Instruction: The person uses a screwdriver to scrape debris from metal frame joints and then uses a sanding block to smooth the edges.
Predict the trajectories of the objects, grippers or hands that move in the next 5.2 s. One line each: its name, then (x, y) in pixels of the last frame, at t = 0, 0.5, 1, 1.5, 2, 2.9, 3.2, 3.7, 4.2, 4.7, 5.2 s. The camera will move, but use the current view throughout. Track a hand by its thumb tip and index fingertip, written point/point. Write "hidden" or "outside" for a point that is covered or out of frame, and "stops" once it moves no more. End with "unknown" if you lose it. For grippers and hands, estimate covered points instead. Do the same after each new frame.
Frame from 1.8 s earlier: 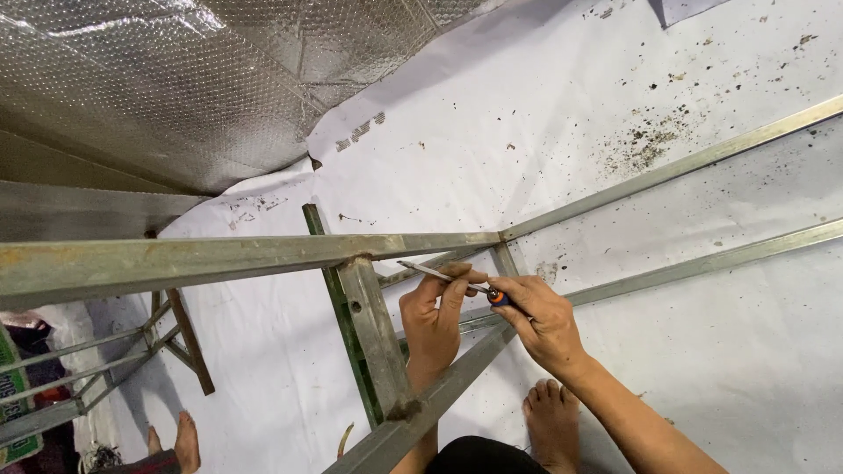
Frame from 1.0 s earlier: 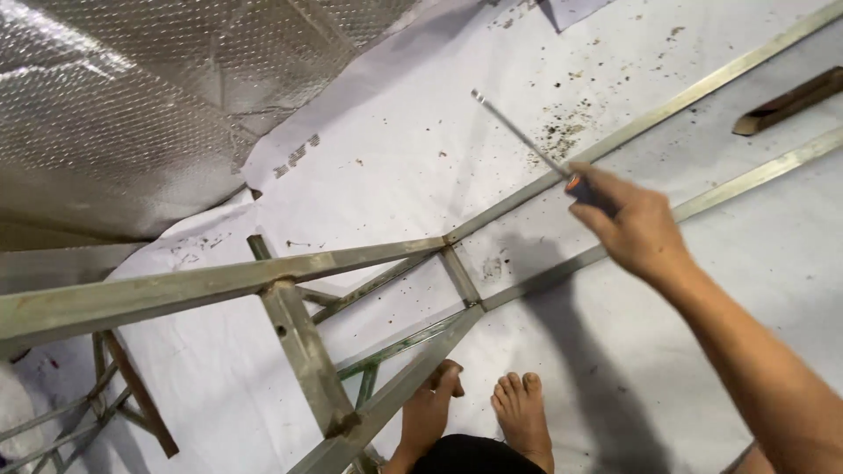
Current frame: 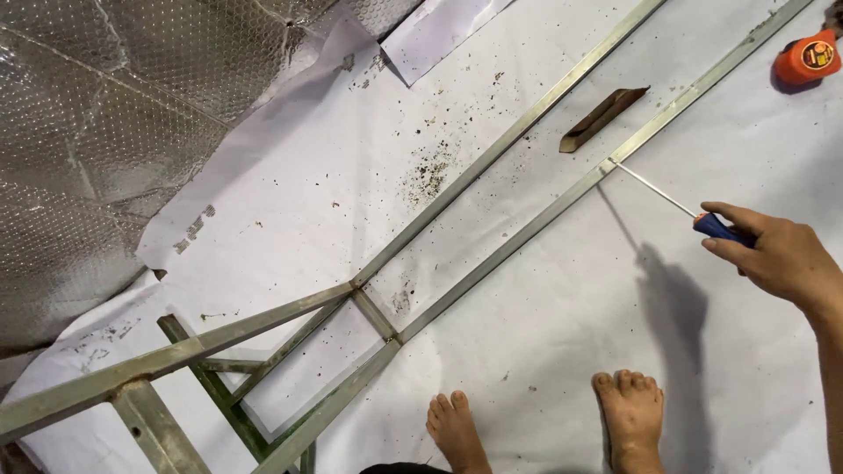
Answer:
blue and orange screwdriver: (693, 216) (678, 221) (717, 154) (739, 137) (748, 118) (772, 93) (766, 87) (771, 92) (766, 87) (767, 90) (761, 100)
left hand: (457, 406)/(453, 400) (518, 407)/(534, 380) (584, 372)/(604, 379) (583, 375)/(597, 386) (447, 433)/(451, 442) (450, 435)/(449, 449) (446, 437)/(451, 446) (450, 436)/(449, 450) stops
right hand: (713, 249)/(713, 212) (691, 243)/(690, 211) (724, 181)/(725, 152) (751, 160)/(746, 136) (762, 136)/(767, 117) (793, 106)/(791, 114) (786, 101)/(790, 102) (793, 107)/(796, 113) (784, 102)/(789, 112) (784, 103)/(792, 106) (779, 110)/(784, 118)

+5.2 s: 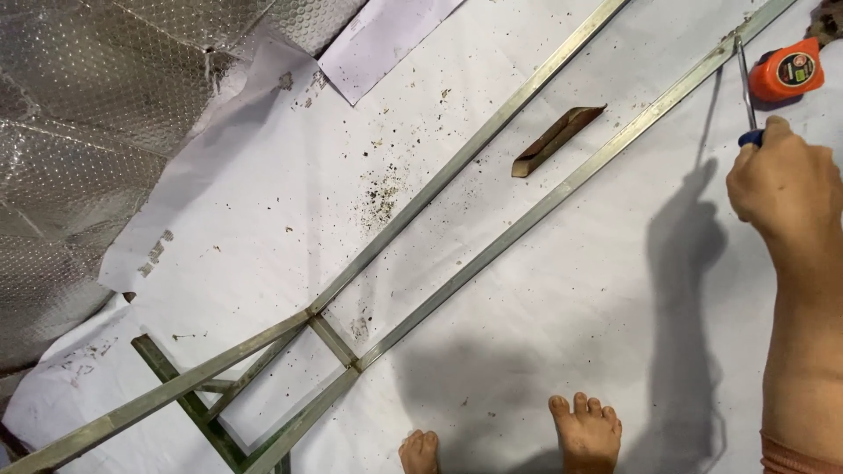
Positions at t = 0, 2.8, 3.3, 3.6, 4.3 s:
blue and orange screwdriver: (752, 125) (655, 78) (543, 275) (551, 260) (567, 213)
left hand: (429, 434)/(428, 449) (513, 404)/(454, 413) (535, 324)/(529, 292) (537, 302)/(537, 288) (561, 249)/(556, 250)
right hand: (769, 140)/(776, 147) (661, 120)/(668, 75) (563, 247)/(547, 237) (583, 195)/(564, 190) (598, 149)/(581, 150)

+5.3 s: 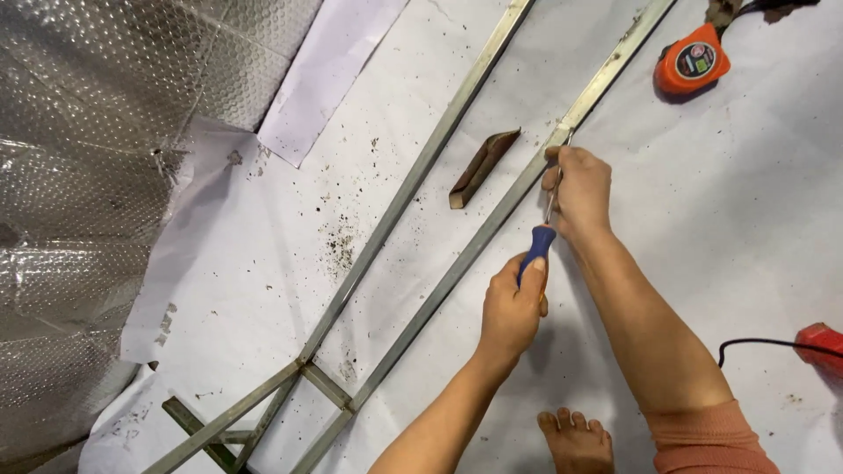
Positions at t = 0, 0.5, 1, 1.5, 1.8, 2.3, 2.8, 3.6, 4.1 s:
blue and orange screwdriver: (547, 222) (542, 222) (546, 212) (546, 217) (541, 218) (536, 237) (533, 236) (523, 253) (339, 381)
left hand: (540, 263)/(545, 264) (534, 254)/(552, 271) (538, 238)/(553, 252) (539, 242)/(554, 255) (537, 244)/(554, 256) (529, 265)/(547, 273) (526, 265)/(546, 274) (515, 289)/(530, 290) (334, 436)/(334, 411)
right hand: (567, 153)/(550, 156) (561, 150)/(543, 154) (564, 135)/(546, 139) (561, 139)/(543, 141) (558, 138)/(539, 142) (552, 155)/(532, 155) (547, 156)/(526, 157) (531, 188)/(511, 191) (489, 165)/(482, 159)

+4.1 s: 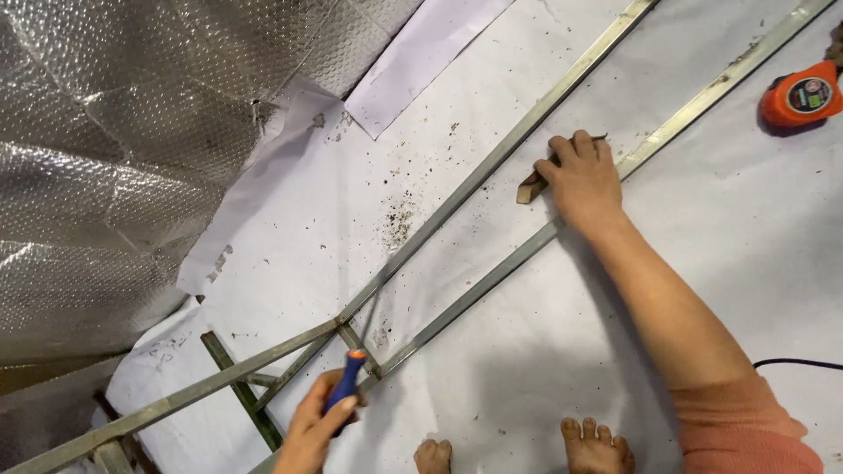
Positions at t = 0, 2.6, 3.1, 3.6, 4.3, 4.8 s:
blue and orange screwdriver: (357, 353) (552, 354) stops
folded brown sandpaper: (547, 175) (532, 240) (548, 233) (552, 213) (489, 271) (475, 275)
left hand: (351, 400)/(353, 378) (438, 439)/(431, 447) (350, 473)/(352, 428) (407, 419)/(412, 406) (455, 449)/(467, 448) (453, 445)/(463, 435)
right hand: (551, 174)/(544, 168) (548, 257)/(543, 222) (549, 253)/(541, 228) (564, 237)/(554, 212) (496, 293)/(484, 266) (471, 295)/(469, 272)

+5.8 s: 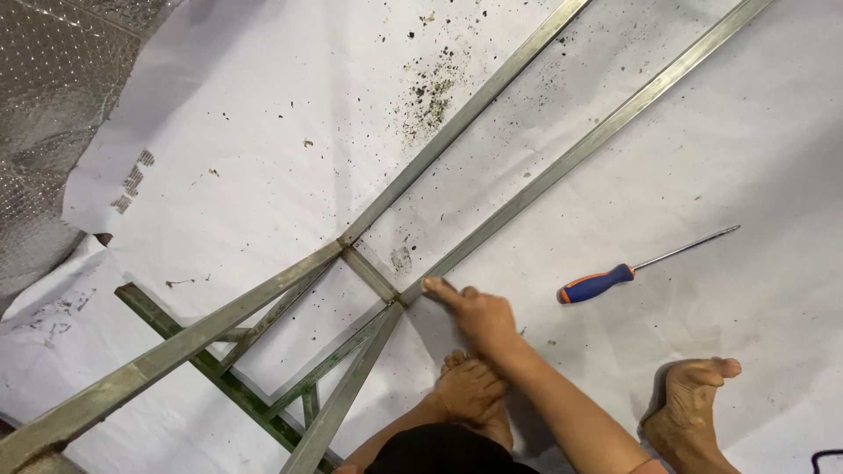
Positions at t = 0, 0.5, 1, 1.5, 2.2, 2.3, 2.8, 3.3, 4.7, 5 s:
folded brown sandpaper: (436, 287) (533, 207) (608, 140) (652, 115) (559, 189) (497, 242) (509, 81) (530, 65) (492, 97) (466, 129)
right hand: (459, 293)/(439, 270) (527, 229)/(528, 204) (596, 172)/(605, 132) (658, 153)/(654, 102) (564, 208)/(562, 167) (504, 250)/(495, 223) (519, 107)/(509, 70) (542, 82)/(536, 51) (498, 125)/(498, 110) (489, 148)/(474, 116)

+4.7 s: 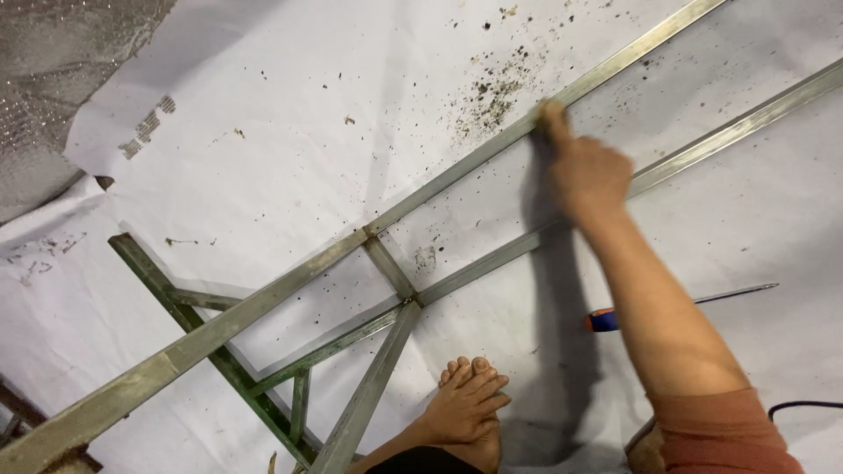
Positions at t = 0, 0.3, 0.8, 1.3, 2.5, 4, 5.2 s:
folded brown sandpaper: (547, 117) (513, 145) (528, 133) (423, 213) (401, 208) outside outside
left hand: (496, 424)/(506, 399) (496, 424)/(507, 400) (499, 426)/(509, 399) (499, 430)/(510, 403) (494, 425)/(503, 403) (485, 385)/(501, 362) (721, 210)/(699, 140)
right hand: (548, 148)/(549, 131) (534, 169)/(523, 133) (515, 160)/(524, 130) (437, 232)/(430, 201) (405, 233)/(401, 202) outside outside

